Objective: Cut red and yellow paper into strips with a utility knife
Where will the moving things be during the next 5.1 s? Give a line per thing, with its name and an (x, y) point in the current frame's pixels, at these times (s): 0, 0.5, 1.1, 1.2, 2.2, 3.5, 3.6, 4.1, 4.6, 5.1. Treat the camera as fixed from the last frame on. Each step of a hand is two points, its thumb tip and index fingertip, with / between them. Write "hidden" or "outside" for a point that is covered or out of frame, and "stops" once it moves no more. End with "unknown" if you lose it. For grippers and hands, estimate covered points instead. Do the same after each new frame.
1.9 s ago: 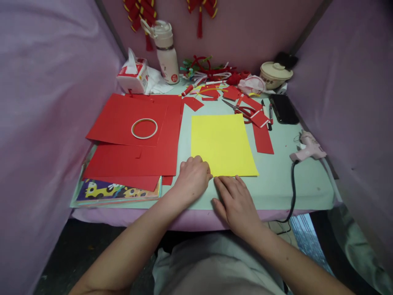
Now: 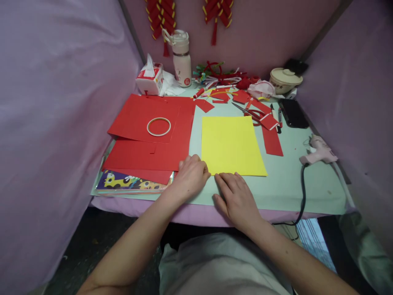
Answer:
left hand: (206, 171)/(204, 176) (205, 171)/(202, 175) (205, 172)/(201, 174) (205, 172)/(201, 174) (203, 172)/(200, 174) (197, 188)/(203, 177) (198, 188)/(203, 176) (198, 188)/(203, 177) (210, 197)/(217, 186) (228, 197)/(226, 178)
right hand: (215, 193)/(215, 176) (215, 193)/(214, 176) (212, 195)/(210, 177) (211, 195)/(209, 177) (208, 194)/(208, 177) (206, 193)/(206, 177) (206, 193)/(205, 177) (206, 194)/(205, 177) (237, 201)/(232, 183) (233, 193)/(229, 176)

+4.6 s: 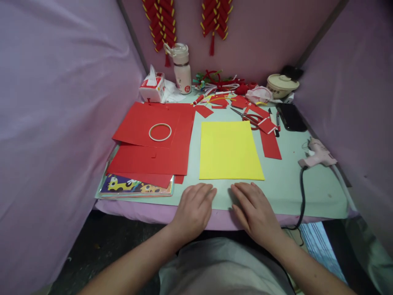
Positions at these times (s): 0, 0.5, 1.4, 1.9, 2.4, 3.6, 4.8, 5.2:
left hand: (209, 200)/(216, 189) (227, 200)/(225, 181) (227, 201)/(231, 185) (227, 203)/(229, 186) (222, 206)/(223, 187) (210, 202)/(213, 186) (247, 194)/(253, 184) (248, 194)/(252, 184)
right hand: (235, 204)/(230, 186) (232, 195)/(228, 179) (233, 194)/(228, 178) (235, 191)/(231, 177) (242, 192)/(238, 178) (257, 191)/(254, 174) (259, 188)/(254, 177) (269, 188)/(265, 178)

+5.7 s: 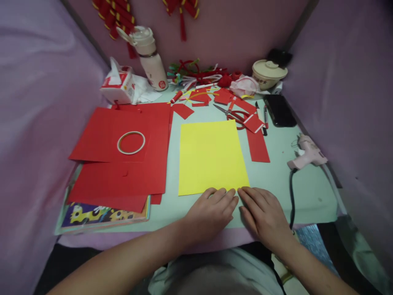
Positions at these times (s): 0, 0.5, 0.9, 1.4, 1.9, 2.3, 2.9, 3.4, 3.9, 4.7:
left hand: (232, 215)/(237, 198) (200, 223)/(205, 203) (187, 226)/(190, 204) (195, 230)/(194, 207) (189, 231)/(193, 204) (177, 228)/(184, 205) (172, 224)/(175, 203) (186, 222)/(187, 195) (186, 221)/(186, 195) (185, 219)/(186, 195)
right hand: (242, 206)/(237, 192) (241, 208)/(237, 192) (243, 208)/(239, 193) (199, 215)/(193, 199) (198, 212)/(192, 198) (198, 212)/(192, 198) (198, 213)/(192, 199) (197, 209)/(193, 199) (210, 206)/(204, 199) (240, 201)/(230, 195)

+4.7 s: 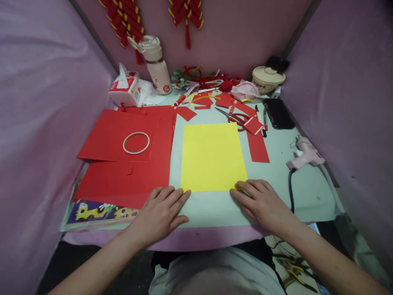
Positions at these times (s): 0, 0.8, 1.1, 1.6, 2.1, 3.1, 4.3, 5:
black utility knife: (260, 121) (260, 121) (260, 121) (260, 121) (260, 121) (260, 121) (260, 121) (272, 169)
left hand: (188, 216)/(189, 193) (188, 214)/(189, 192) (187, 215)/(190, 192) (214, 212)/(217, 192) (204, 210)/(207, 194) (179, 212)/(181, 195) (175, 209)/(179, 194) (203, 211)/(209, 195)
right hand: (242, 199)/(232, 193) (263, 201)/(253, 193) (260, 200)/(250, 192) (228, 201)/(219, 193) (230, 201)/(224, 195) (255, 201)/(246, 194) (260, 114)/(261, 116) (281, 171)/(271, 168)

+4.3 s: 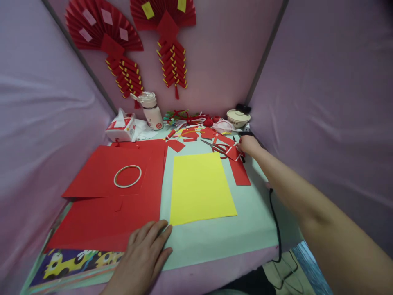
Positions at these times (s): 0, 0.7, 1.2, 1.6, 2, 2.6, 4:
black utility knife: (239, 150) (253, 192) (256, 226) (254, 227) (251, 228) (250, 229) (246, 229)
left hand: (167, 247)/(172, 228) (197, 243)/(201, 225) (231, 268)/(236, 223) (228, 262)/(237, 222) (230, 266)/(236, 221) (230, 270)/(236, 221) unknown
right hand: (238, 145)/(239, 146) (260, 193)/(253, 192) (267, 238)/(254, 222) (265, 241)/(252, 225) (263, 243)/(250, 227) (265, 245)/(250, 229) (265, 244)/(244, 227)

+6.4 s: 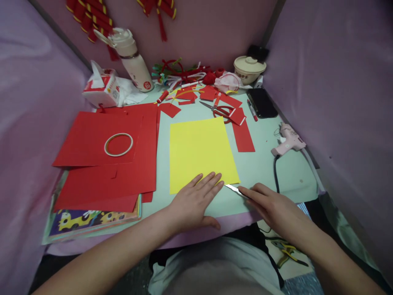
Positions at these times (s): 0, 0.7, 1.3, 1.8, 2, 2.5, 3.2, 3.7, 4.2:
black utility knife: (240, 193) (235, 193) (233, 194) (230, 193) (227, 192) (234, 190) (228, 190) (227, 194) (230, 186)
right hand: (250, 201)/(237, 188) (256, 203)/(232, 190) (249, 202)/(231, 190) (250, 202)/(227, 190) (249, 202)/(226, 190) (249, 198)/(232, 188) (245, 197)/(224, 186) (247, 200)/(223, 189) (238, 192)/(227, 182)

